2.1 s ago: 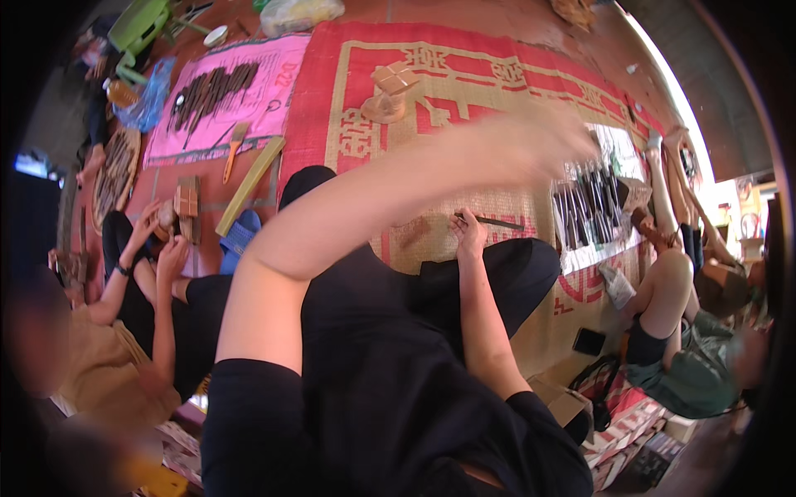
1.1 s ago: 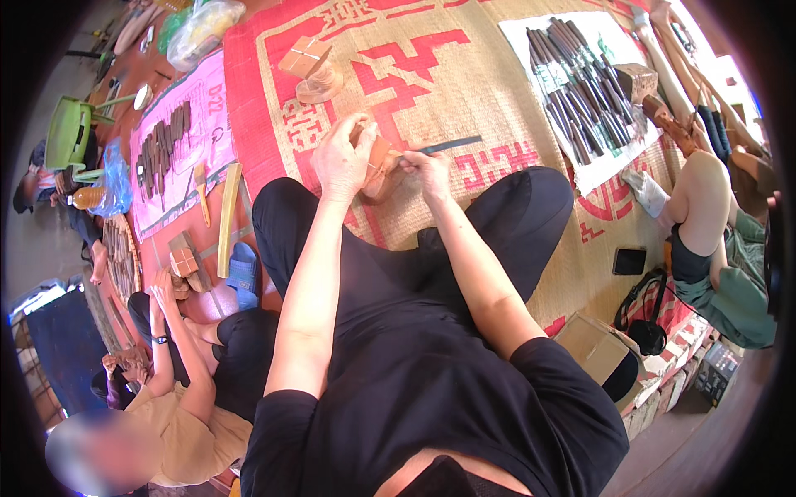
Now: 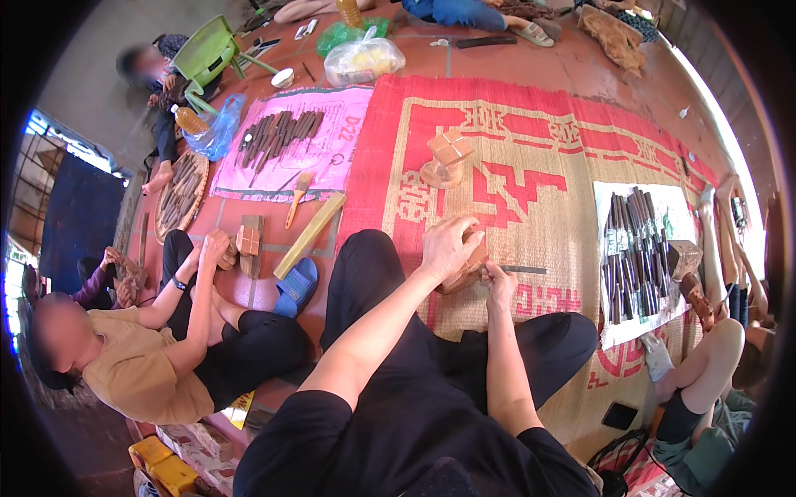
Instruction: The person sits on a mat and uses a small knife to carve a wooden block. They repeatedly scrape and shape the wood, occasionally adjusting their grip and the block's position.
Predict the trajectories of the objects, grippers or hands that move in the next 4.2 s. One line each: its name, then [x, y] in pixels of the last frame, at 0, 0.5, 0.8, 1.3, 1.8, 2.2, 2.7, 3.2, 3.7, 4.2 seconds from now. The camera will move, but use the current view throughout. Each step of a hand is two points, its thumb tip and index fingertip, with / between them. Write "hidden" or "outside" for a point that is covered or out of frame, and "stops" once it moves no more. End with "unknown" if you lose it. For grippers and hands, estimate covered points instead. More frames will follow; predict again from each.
flat dark metal carving knife: [516, 268] [512, 263] [516, 266] [509, 262] [515, 262] [495, 252] [502, 254] [507, 251] [511, 254] [519, 258]
partly carved wooden block: [465, 261] [461, 258] [457, 263] [456, 260] [460, 262] [442, 253] [442, 251] [450, 250] [456, 253] [476, 258]
left hand: [481, 234]/[474, 224] [476, 233]/[471, 224] [476, 234]/[473, 223] [474, 233]/[469, 223] [477, 234]/[473, 224] [465, 230]/[460, 221] [471, 230]/[463, 221] [474, 227]/[466, 217] [475, 227]/[469, 220] [480, 231]/[473, 225]
right hand: [488, 262]/[490, 262] [484, 258]/[484, 257] [487, 259]/[486, 261] [481, 254]/[480, 257] [487, 257]/[485, 257] [467, 253]/[466, 256] [474, 252]/[475, 252] [476, 249]/[476, 246] [480, 250]/[481, 248] [489, 254]/[490, 252]

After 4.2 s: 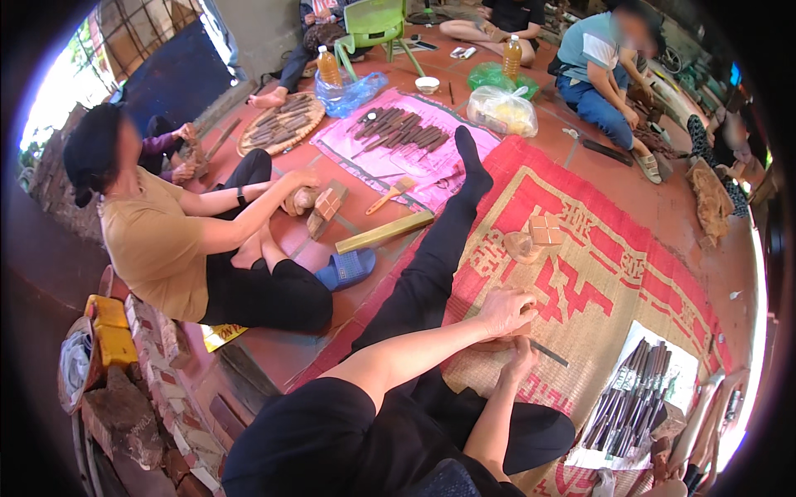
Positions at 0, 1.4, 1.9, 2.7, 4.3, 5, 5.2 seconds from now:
flat dark metal carving knife: [546, 352] [636, 462] [614, 414] [574, 388] [556, 379] [553, 347] [554, 345]
partly carved wooden block: [510, 333] [502, 321] [480, 253] [504, 329] [519, 325] stops
left hand: [534, 312]/[530, 304] [545, 298]/[548, 278] [505, 220]/[509, 204] [514, 333]/[541, 305] [507, 332]/[525, 296] stops
right hand: [524, 336]/[525, 334] [621, 430]/[625, 426] [586, 379]/[589, 374] [555, 371]/[552, 370] [537, 361]/[538, 363] [531, 332]/[535, 330] [530, 330]/[533, 329]

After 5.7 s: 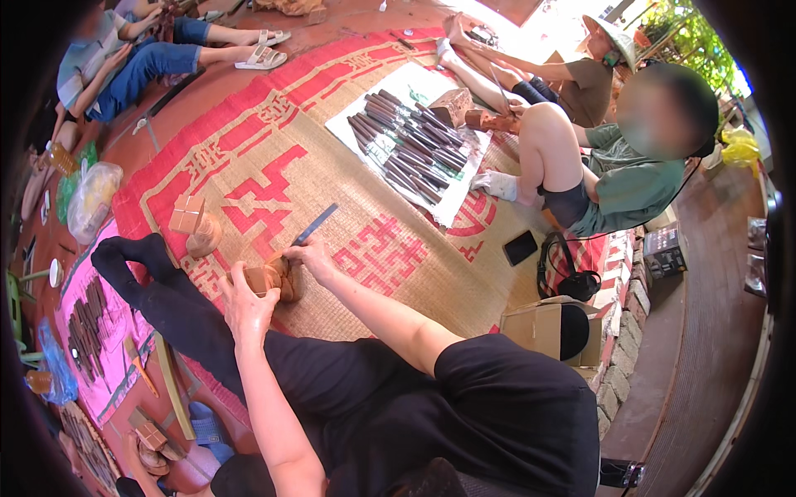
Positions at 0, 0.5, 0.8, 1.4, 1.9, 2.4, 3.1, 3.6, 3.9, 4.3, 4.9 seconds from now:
flat dark metal carving knife: [313, 226] [307, 226] [320, 221] [307, 224] [312, 218] [316, 215] [309, 218] [321, 212] [318, 214] stops
left hand: [273, 293]/[241, 265] [273, 293]/[241, 265] [274, 292]/[243, 264] [275, 290]/[245, 261] [274, 291]/[244, 262] [275, 291]/[245, 261] [275, 288]/[246, 259] [278, 285]/[249, 255] stops

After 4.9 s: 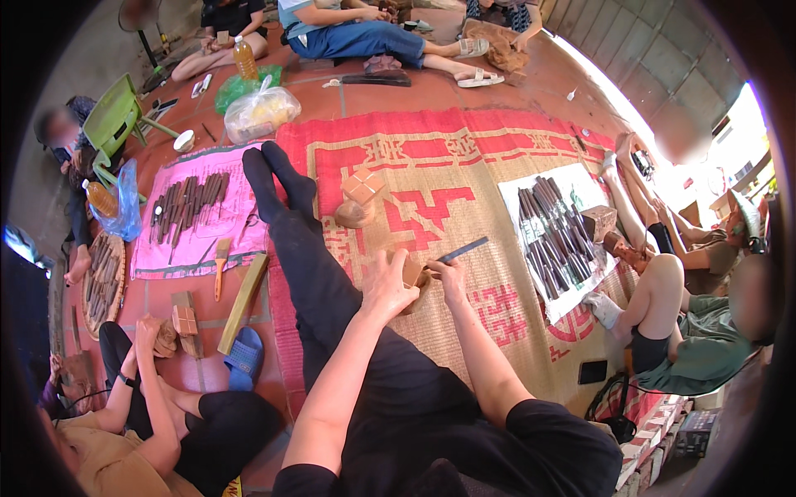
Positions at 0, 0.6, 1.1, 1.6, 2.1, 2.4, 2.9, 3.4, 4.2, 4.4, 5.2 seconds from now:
flat dark metal carving knife: [459, 252] [465, 253] [463, 256] [452, 258] [454, 257] [451, 256] [473, 261] [474, 257] [473, 250] stops
left hand: [414, 290]/[403, 254] [414, 290]/[405, 253] [409, 289]/[401, 253] [410, 287]/[403, 252] [409, 289]/[402, 254] [414, 289]/[404, 252] [416, 287]/[408, 252] [420, 283]/[411, 247] [428, 281]/[415, 243] [429, 281]/[416, 241] [421, 286]/[411, 250]
right hand: [432, 264]/[432, 261] [436, 263]/[437, 261] [431, 264]/[431, 263] [428, 270]/[428, 266] [427, 266]/[429, 264] [429, 268]/[430, 265] [445, 265]/[446, 262] [447, 260]/[447, 258] [448, 255]/[447, 253] stops

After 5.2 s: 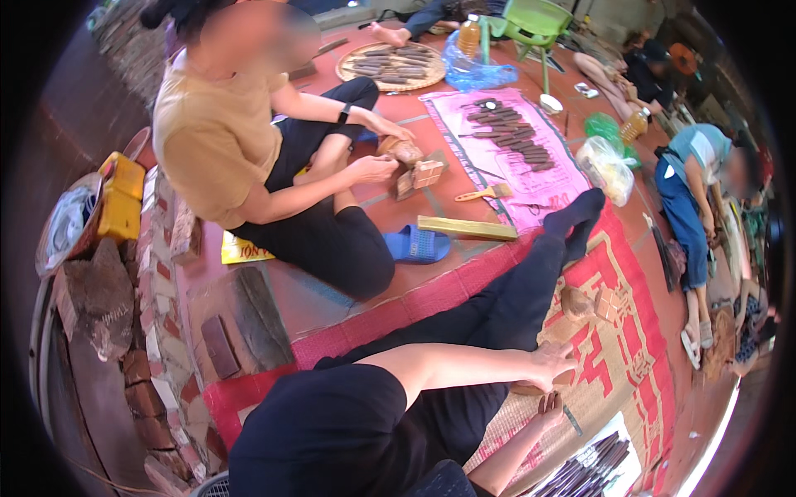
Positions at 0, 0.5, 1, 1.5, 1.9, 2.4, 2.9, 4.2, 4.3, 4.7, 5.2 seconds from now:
flat dark metal carving knife: [570, 416] [564, 394] [561, 395] [563, 396] [564, 391] [560, 402] [563, 406] [561, 400] [562, 404] [560, 404] [570, 391]
right hand: [562, 394]/[561, 388] [550, 379]/[549, 378] [547, 379]/[548, 379] [549, 379]/[547, 381] [549, 377]/[549, 376] [547, 384]/[548, 384] [550, 384]/[549, 384] [551, 380]/[552, 381] [553, 382]/[554, 382] [551, 380]/[551, 382] [555, 373]/[555, 373]

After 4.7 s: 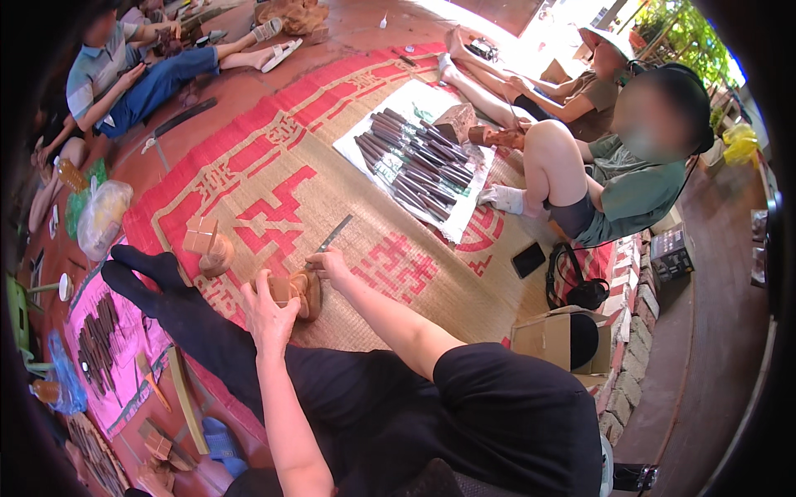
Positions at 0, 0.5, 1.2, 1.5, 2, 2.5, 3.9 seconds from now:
flat dark metal carving knife: [331, 236] [314, 232] [338, 229] [222, 104] [289, 177] [347, 247] [326, 244]
right hand: [305, 259]/[309, 255] [294, 261]/[296, 257] [317, 249]/[321, 245] [218, 149]/[222, 145] [284, 221]/[291, 215] [334, 275]/[335, 273] [305, 265]/[307, 262]

